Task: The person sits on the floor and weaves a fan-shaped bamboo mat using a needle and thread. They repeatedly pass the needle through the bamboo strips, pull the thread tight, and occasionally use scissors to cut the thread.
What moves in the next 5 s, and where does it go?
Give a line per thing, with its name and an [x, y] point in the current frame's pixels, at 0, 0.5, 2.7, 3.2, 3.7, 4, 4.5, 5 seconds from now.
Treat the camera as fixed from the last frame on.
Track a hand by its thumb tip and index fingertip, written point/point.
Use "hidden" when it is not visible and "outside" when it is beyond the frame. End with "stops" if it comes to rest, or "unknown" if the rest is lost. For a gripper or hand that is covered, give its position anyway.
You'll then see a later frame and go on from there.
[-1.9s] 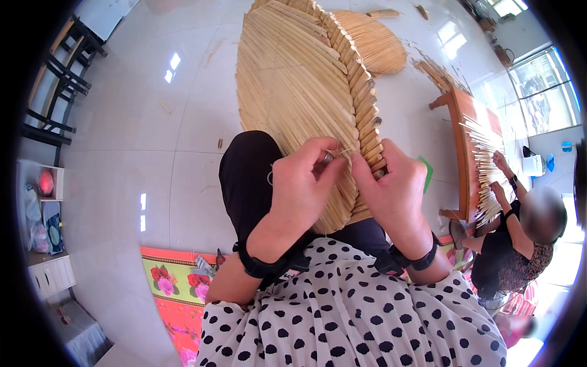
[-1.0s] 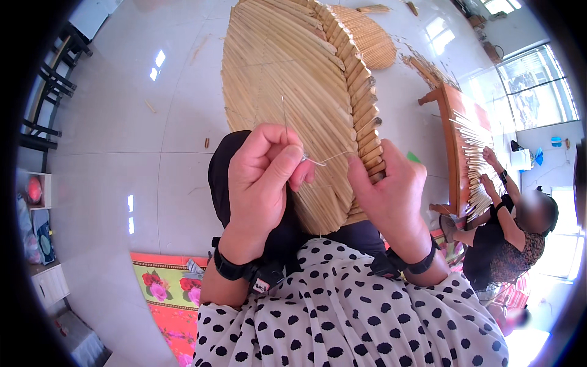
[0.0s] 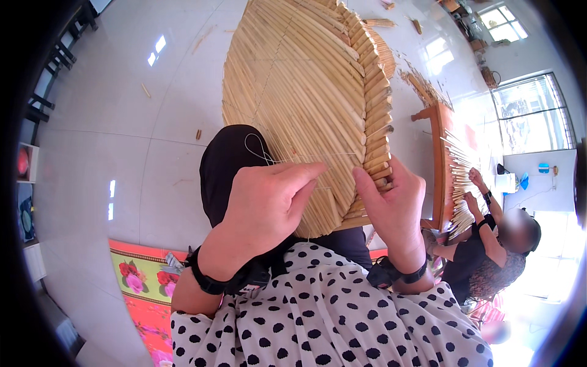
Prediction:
needle with white thread: [334, 165] [336, 166] hidden [279, 204] [341, 167] [320, 166] [336, 152] [344, 150]
right hand: [355, 171]/[370, 173] [352, 171]/[365, 171] [344, 174]/[365, 185] [347, 172]/[367, 181] [348, 171]/[368, 177] [350, 163]/[367, 172] [357, 162]/[369, 168] [356, 158]/[378, 171]

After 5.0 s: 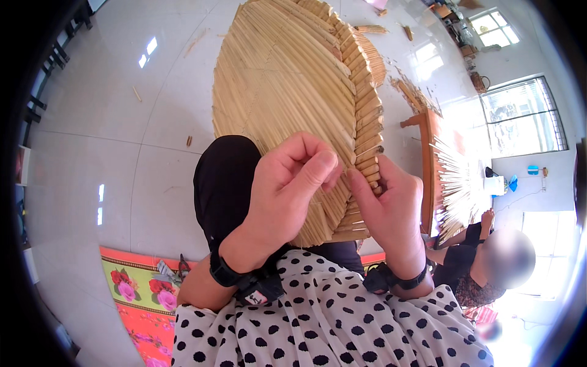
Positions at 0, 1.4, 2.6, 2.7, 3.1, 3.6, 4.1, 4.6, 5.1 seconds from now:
fan-shaped bamboo mat: [296, 106] [294, 107] [297, 110] [296, 110] [296, 109] [294, 107] [290, 106] [259, 118] [240, 117]
needle with white thread: [339, 168] hidden [339, 176] [335, 175] [335, 175] [335, 176] [281, 167] hidden hidden
left hand: [322, 153]/[327, 168] [332, 172]/[332, 182] [319, 150]/[319, 171] [315, 143]/[314, 163] [333, 172]/[333, 187] [318, 158]/[317, 173] [263, 150]/[266, 171] [136, 193]/[157, 200] [140, 213]/[159, 190]
right hand: [349, 173]/[370, 185] [350, 173]/[361, 174] [355, 174]/[366, 181] [354, 175]/[364, 181] [354, 174]/[363, 174] [350, 171]/[360, 175] [345, 198]/[332, 165] [324, 259]/[294, 192] [328, 270]/[282, 187]

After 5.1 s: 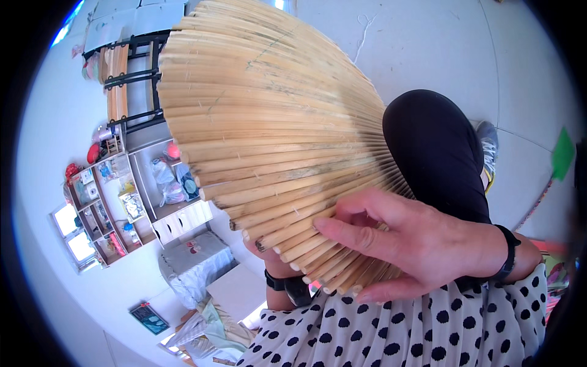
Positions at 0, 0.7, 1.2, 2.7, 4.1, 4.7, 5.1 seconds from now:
fan-shaped bamboo mat: [280, 142] [343, 169] [327, 155] [366, 109] [376, 103] [372, 107] [331, 125]
needle with white thread: hidden [353, 224] [396, 178] [349, 210] [371, 212] [362, 214] [326, 218]
left hand: [248, 210]/[260, 193] [312, 193]/[308, 188] [394, 207]/[393, 203] [348, 206]/[332, 209] [353, 214]/[353, 206] [345, 214]/[348, 207] [315, 223]/[321, 214]
right hand: [362, 303]/[321, 221] [383, 305]/[416, 175] [377, 293]/[415, 181] [406, 290]/[469, 170] [410, 290]/[465, 193] [405, 292]/[453, 197] [383, 308]/[385, 200]

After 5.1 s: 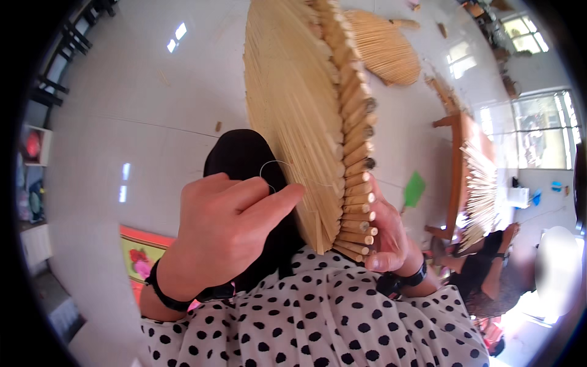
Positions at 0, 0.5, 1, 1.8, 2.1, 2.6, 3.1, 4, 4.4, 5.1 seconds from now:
fan-shaped bamboo mat: [310, 115] [221, 139] [233, 133] [314, 116] [329, 110] stops
needle with white thread: [314, 185] hidden hidden [335, 169] [353, 157] [367, 154] [362, 155] stops
left hand: [266, 213]/[291, 191] [187, 245]/[190, 239] [196, 239]/[205, 226] [279, 161]/[307, 154] [294, 164]/[322, 153] [309, 150]/[333, 146] [302, 151]/[322, 146] [311, 156]/[327, 149] [310, 160]/[327, 151] [306, 161]/[322, 153]
right hand: [365, 273]/[339, 181] [314, 287]/[272, 213] [337, 293]/[284, 216] [358, 244]/[355, 180] [377, 233]/[366, 197] [378, 202]/[384, 184] [378, 174]/[386, 175] [376, 176]/[386, 175] stops

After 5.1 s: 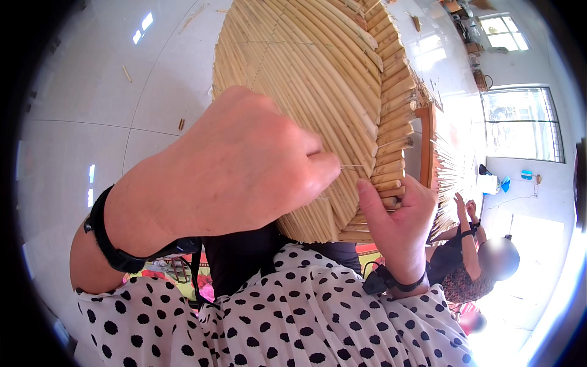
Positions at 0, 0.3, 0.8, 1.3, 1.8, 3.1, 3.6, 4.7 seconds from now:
fan-shaped bamboo mat: [316, 110] [314, 111] [314, 109] [314, 108] [310, 108] [308, 107] [308, 107] [267, 134]
needle with white thread: [350, 166] [349, 168] [347, 166] [347, 161] [342, 164] [339, 165] [340, 165] [254, 199]
left hand: [292, 171]/[309, 163] [291, 175]/[306, 165] [285, 174]/[301, 164] [287, 169]/[302, 159] [282, 171]/[298, 162] [282, 172]/[297, 163] [283, 175]/[295, 166] [207, 217]/[245, 203]
right hand: [359, 183]/[370, 183] [357, 185]/[368, 185] [356, 184]/[368, 182] [356, 181]/[367, 179] [353, 182]/[366, 180] [350, 183]/[365, 187] [350, 182]/[364, 184] [323, 284]/[316, 204]

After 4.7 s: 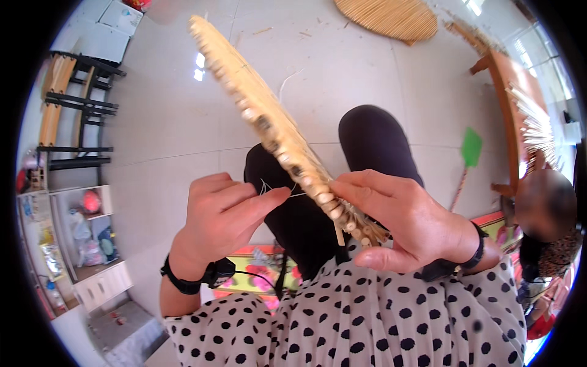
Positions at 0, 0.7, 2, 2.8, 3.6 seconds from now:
fan-shaped bamboo mat: [280, 138] [256, 159] [335, 126] [319, 115] [315, 97]
needle with white thread: [295, 188] hidden [333, 180] [338, 170] [360, 151]
left hand: [262, 207]/[284, 192] [241, 242]/[242, 237] [307, 186]/[317, 179] [310, 183]/[316, 176] [327, 169]/[325, 163]
right hand: [351, 259]/[342, 185] [349, 266]/[307, 216] [372, 241]/[368, 172] [395, 242]/[377, 164] [375, 170]/[408, 176]

